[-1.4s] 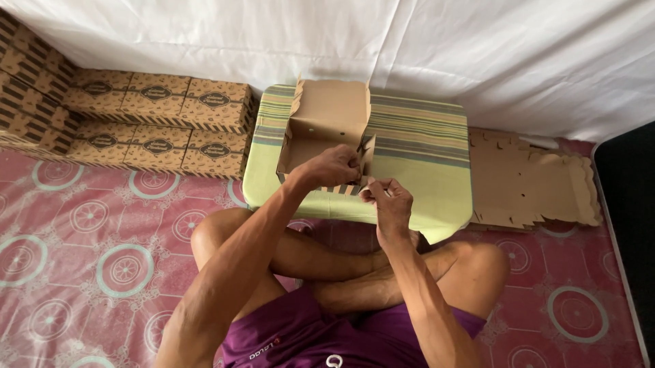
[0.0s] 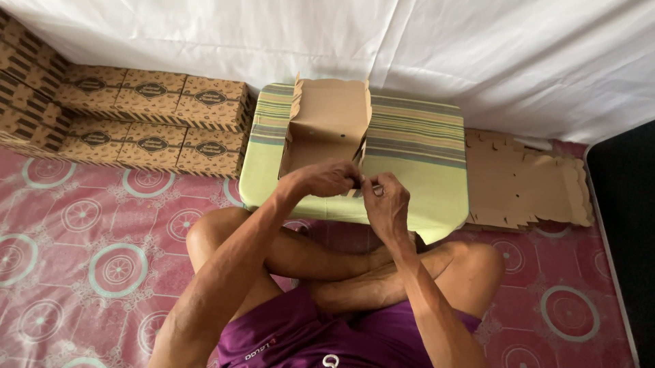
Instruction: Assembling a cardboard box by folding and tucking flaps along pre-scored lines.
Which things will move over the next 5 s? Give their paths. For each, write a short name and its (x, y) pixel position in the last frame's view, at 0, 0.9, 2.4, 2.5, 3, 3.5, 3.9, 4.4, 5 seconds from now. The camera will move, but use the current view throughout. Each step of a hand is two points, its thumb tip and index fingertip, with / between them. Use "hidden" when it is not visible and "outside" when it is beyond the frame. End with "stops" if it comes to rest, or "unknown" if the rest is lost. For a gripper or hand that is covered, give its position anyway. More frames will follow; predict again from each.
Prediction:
left hand: (352, 182)/(353, 196) (357, 139)/(355, 144) (358, 149)/(354, 151) (358, 149)/(354, 153) (358, 146)/(351, 148) (356, 149)/(349, 152) (355, 148)/(353, 154) (352, 147)/(351, 153) (348, 147)/(349, 152)
right hand: (365, 177)/(366, 187) (374, 149)/(370, 152) (364, 148)/(366, 152) (364, 148)/(366, 152) (364, 151)/(365, 155) (364, 150)/(364, 153) (361, 150)/(365, 152) (357, 146)/(361, 151) (355, 145)/(362, 153)

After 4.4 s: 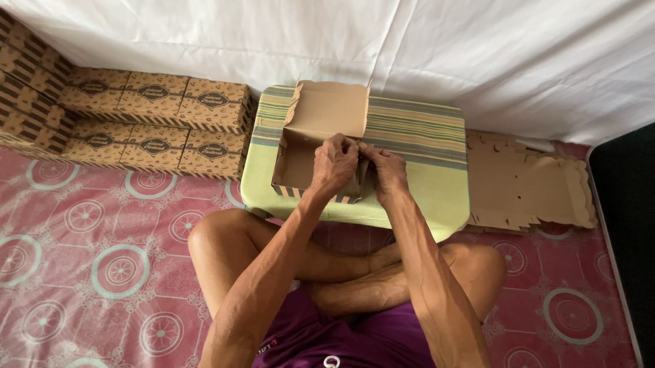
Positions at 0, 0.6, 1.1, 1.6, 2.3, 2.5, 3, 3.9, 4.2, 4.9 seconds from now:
open cardboard box with striped sides: (321, 143) (322, 143) (321, 143) (321, 144) (321, 141) (319, 141) (335, 147) stops
left hand: (354, 148)/(353, 154) (349, 149)/(350, 154) (351, 150)/(351, 156) (354, 146)/(352, 151) (354, 155)/(348, 158) (334, 142)/(326, 147) (308, 150)/(294, 157) (296, 142)/(294, 143) (297, 147)/(293, 147) (303, 152)/(294, 149)
right hand: (358, 147)/(362, 152) (356, 147)/(363, 154) (358, 146)/(362, 152) (371, 142)/(365, 146) (361, 145)/(362, 159) (358, 149)/(365, 162) (371, 147)/(377, 159) (372, 147)/(377, 156) (372, 156)/(379, 162) (373, 153)/(379, 163)

